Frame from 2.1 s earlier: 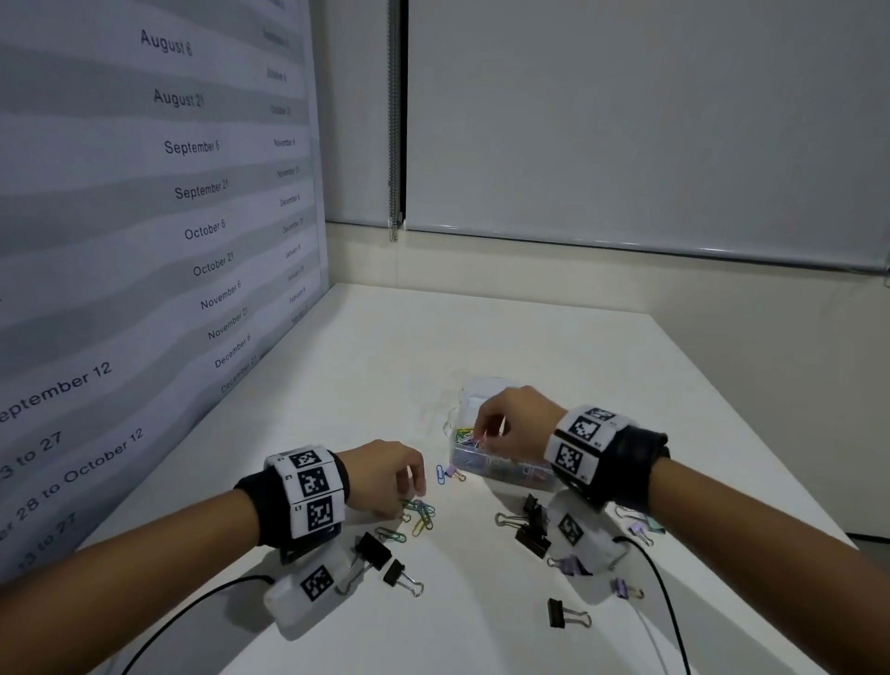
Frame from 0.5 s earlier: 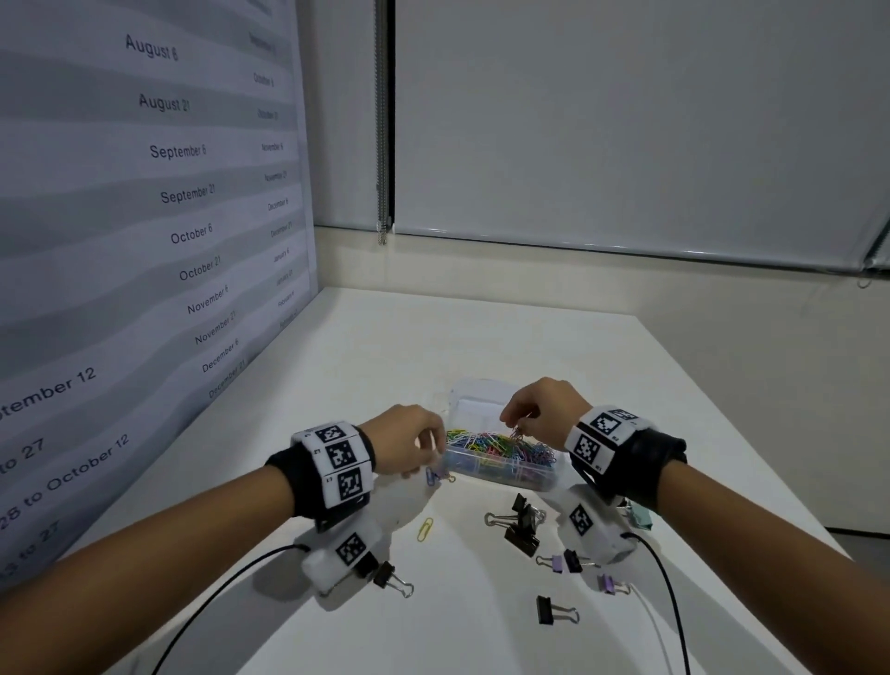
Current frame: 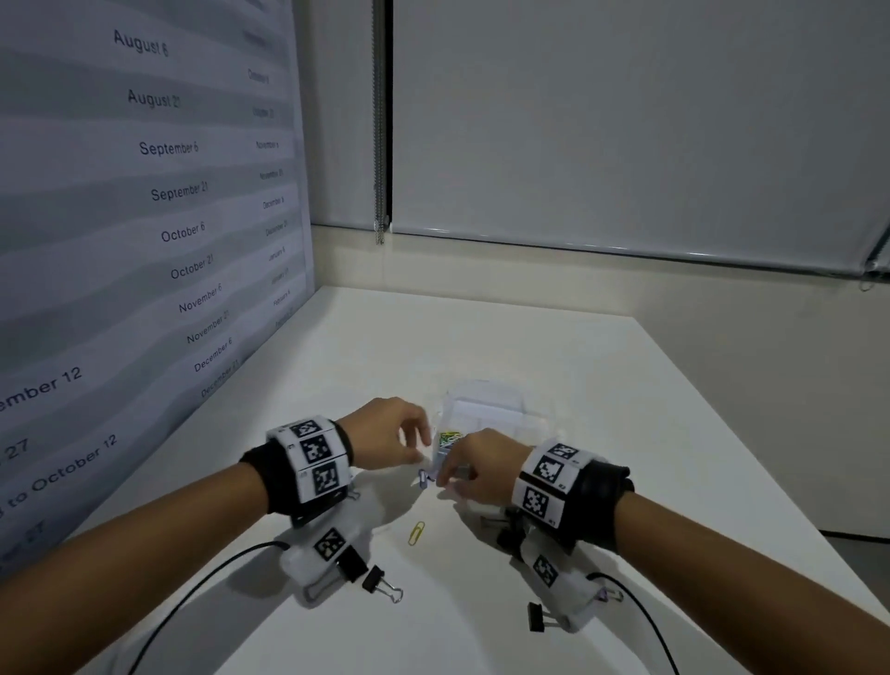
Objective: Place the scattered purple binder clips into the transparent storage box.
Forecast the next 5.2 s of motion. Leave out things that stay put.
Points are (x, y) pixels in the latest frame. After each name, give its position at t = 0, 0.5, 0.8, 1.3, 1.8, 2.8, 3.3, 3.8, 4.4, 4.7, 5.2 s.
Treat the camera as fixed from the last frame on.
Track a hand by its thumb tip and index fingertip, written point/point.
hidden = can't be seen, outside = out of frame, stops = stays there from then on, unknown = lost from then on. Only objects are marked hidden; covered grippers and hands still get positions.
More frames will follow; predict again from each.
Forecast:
blue paper clip: (423, 479) (417, 481) (427, 500) (468, 534) hidden hidden hidden hidden hidden hidden hidden
green paper clip: hidden (385, 528) (405, 496) hidden hidden hidden hidden hidden hidden hidden hidden
large black binder clip: (350, 564) (350, 564) (350, 564) (350, 564) (350, 564) (350, 564) (350, 564) (350, 564) (350, 564) (350, 564) (400, 562)
small black binder clip: (377, 582) (377, 582) (377, 582) (377, 582) (377, 582) (377, 582) (377, 582) (377, 582) (377, 582) (377, 582) (420, 585)
black binder clip: (538, 617) (538, 617) (538, 617) (538, 617) (538, 617) (538, 617) (538, 617) (538, 617) (538, 617) (538, 617) (485, 608)
black binder clip: (572, 611) (572, 611) (572, 611) (572, 611) (572, 611) (572, 611) (572, 611) (572, 611) (572, 611) (572, 611) (521, 596)
large black binder clip: (525, 550) (525, 550) (525, 550) (525, 550) (525, 550) (525, 550) (525, 550) (525, 550) (525, 550) (525, 550) (466, 583)
large black binder clip: (520, 529) (520, 529) (520, 529) (520, 529) (520, 529) (520, 529) (520, 529) (520, 529) (520, 529) (520, 529) (472, 560)
mint green binder clip: hidden hidden hidden hidden hidden (606, 566) (606, 566) (606, 566) (551, 553) (525, 546) (523, 553)
purple binder clip: (543, 591) (543, 591) (543, 591) (543, 591) (543, 591) (543, 591) (543, 591) (543, 591) (543, 591) (543, 591) (507, 602)
purple binder clip: hidden hidden hidden hidden hidden hidden hidden hidden (346, 479) (373, 516) (409, 524)
purple binder clip: hidden hidden hidden hidden hidden hidden hidden hidden hidden (372, 539) (399, 536)
left hand: (425, 451)/(432, 442) (378, 526)/(382, 524) (399, 491)/(404, 486) (431, 539)/(417, 518) (420, 523)/(424, 519) (414, 511)/(427, 519) (417, 510)/(426, 520) (487, 425)/(499, 425) (356, 497)/(369, 466) (380, 557)/(403, 493) (411, 588)/(428, 516)
right hand: (451, 478)/(439, 481) (440, 487)/(437, 488) (434, 515)/(435, 508) (482, 538)/(470, 524) (490, 475)/(488, 477) (571, 553)/(551, 502) (595, 511)/(590, 515) (532, 515)/(522, 502) (500, 533)/(484, 516) (516, 548)/(495, 505) (517, 614)/(489, 504)

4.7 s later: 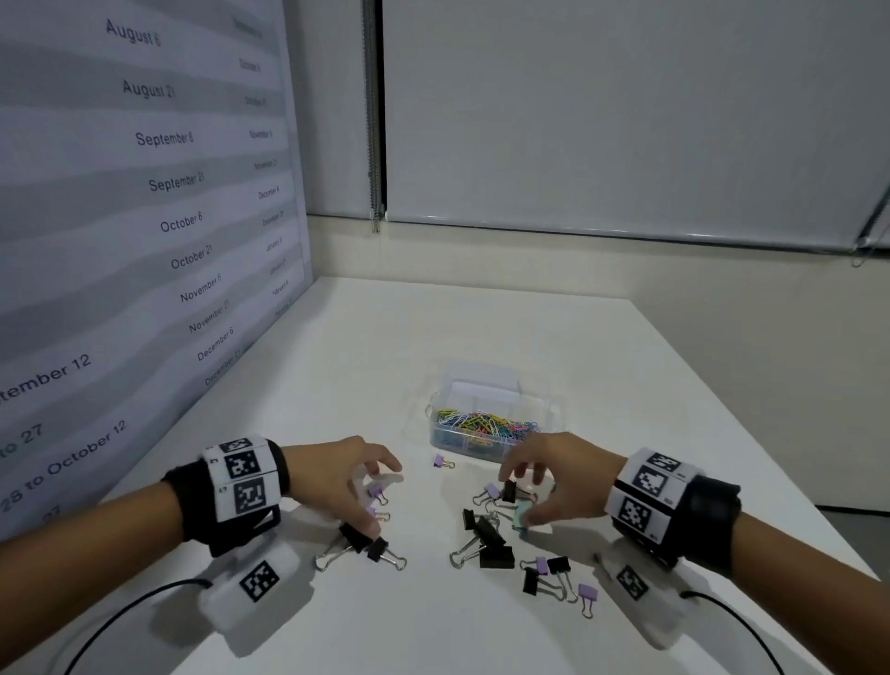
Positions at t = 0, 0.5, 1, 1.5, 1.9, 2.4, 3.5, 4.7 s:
large black binder clip: (355, 537) (403, 533) hidden hidden hidden hidden hidden hidden
small black binder clip: (380, 553) (423, 553) (436, 544) (460, 527) stops
black binder clip: (533, 582) (485, 573) (464, 584) (464, 584) (464, 584) (464, 584) (464, 584) (489, 583)
black binder clip: (559, 568) (517, 557) (509, 592) stops
large black binder clip: (496, 557) (466, 549) (471, 514) (522, 481) (498, 520) (506, 537) (512, 500) (513, 538)
large black binder clip: (485, 533) (470, 526) (472, 503) (475, 478) (475, 478) (475, 478) (475, 478) (484, 518)
mint green binder clip: (521, 514) (520, 520) (543, 495) (564, 472) hidden hidden hidden (496, 396)
purple binder clip: (540, 565) (503, 555) hidden hidden hidden hidden hidden hidden
purple binder clip: (375, 491) (411, 498) (423, 505) (435, 512) stops
purple binder clip: (375, 512) (401, 510) (400, 499) (399, 488) (399, 480) stops
left hand: (383, 528)/(404, 469) (414, 557)/(429, 491) (465, 546)/(456, 501) (425, 477)/(424, 488) (442, 404)/(442, 414) (484, 345)/(480, 361) (448, 424)/(449, 410) (485, 572)/(491, 502)
right hand: (514, 517)/(493, 477) (515, 577)/(487, 477) (494, 523)/(481, 494) (550, 489)/(542, 480) (516, 538)/(504, 503) (527, 517)/(517, 510) (520, 396)/(510, 374) (499, 580)/(490, 501)

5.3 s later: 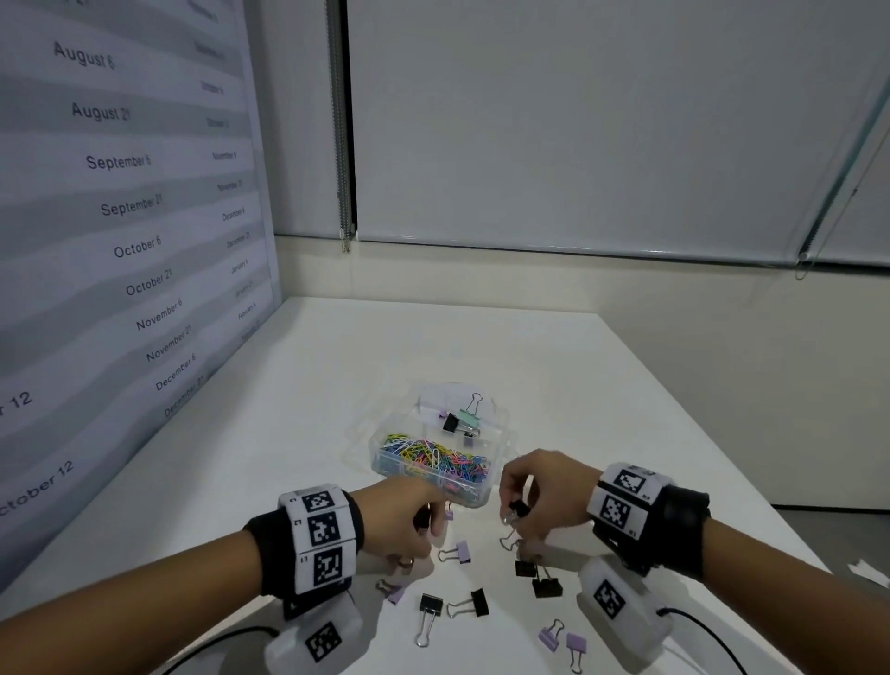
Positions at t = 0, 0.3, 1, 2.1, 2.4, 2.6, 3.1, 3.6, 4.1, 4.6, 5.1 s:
large black binder clip: (423, 516) (429, 442) hidden hidden hidden hidden hidden hidden hidden hidden hidden
purple binder clip: (392, 592) (392, 592) (392, 592) (424, 577) (432, 574) (432, 574) (432, 574) (432, 574) (429, 564) (425, 554) (423, 554)
left hand: (426, 540)/(439, 532) (447, 465)/(452, 461) (452, 454)/(460, 447) (465, 557)/(462, 540) (448, 533)/(457, 546) (456, 504)/(465, 512) (454, 384)/(454, 390) (445, 484)/(448, 484) (447, 557)/(457, 526) (420, 557)/(430, 540) (419, 569)/(416, 558)
right hand: (519, 531)/(511, 511) (514, 420)/(507, 406) (541, 462)/(533, 467) (490, 564)/(481, 553) (495, 482)/(492, 478) (492, 419)/(490, 417) (503, 419)/(469, 381) (514, 493)/(502, 501) (488, 597)/(477, 568) (515, 589)/(488, 570) (527, 574)/(513, 579)

